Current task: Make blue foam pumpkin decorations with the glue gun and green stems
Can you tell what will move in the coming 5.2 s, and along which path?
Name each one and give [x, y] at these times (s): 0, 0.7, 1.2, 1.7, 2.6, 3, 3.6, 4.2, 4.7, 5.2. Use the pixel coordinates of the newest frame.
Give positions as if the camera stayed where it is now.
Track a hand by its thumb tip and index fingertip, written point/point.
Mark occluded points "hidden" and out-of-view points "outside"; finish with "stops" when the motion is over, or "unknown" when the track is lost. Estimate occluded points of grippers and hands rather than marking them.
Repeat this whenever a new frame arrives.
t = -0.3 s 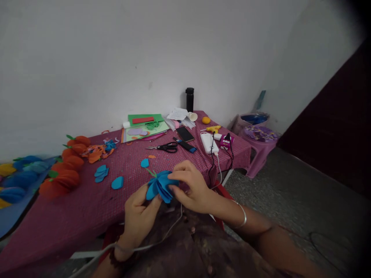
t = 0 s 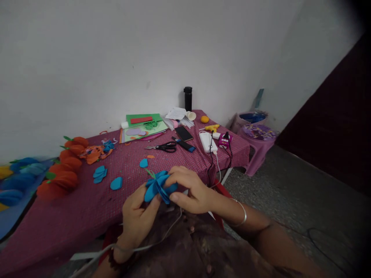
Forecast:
left hand: [159, 193]/[161, 187] [158, 197]/[159, 204] [150, 205]/[158, 205] [153, 199]/[158, 204] [155, 199]/[159, 206] [158, 197]/[159, 205] [154, 197]/[157, 202] [155, 201]/[158, 201] [156, 203]/[159, 209] [154, 202]/[158, 210]
right hand: [170, 197]/[167, 193] [166, 194]/[172, 196] [167, 200]/[176, 201] [163, 199]/[173, 202] [168, 190]/[168, 192] [167, 186]/[168, 187] [173, 193]/[166, 196] [166, 194]/[167, 197] [164, 195]/[167, 198] [166, 195]/[161, 194]

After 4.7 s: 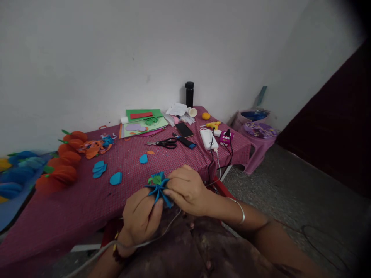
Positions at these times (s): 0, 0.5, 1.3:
right hand: [165, 192]/[167, 194] [167, 192]/[162, 191] [172, 186]/[164, 189]

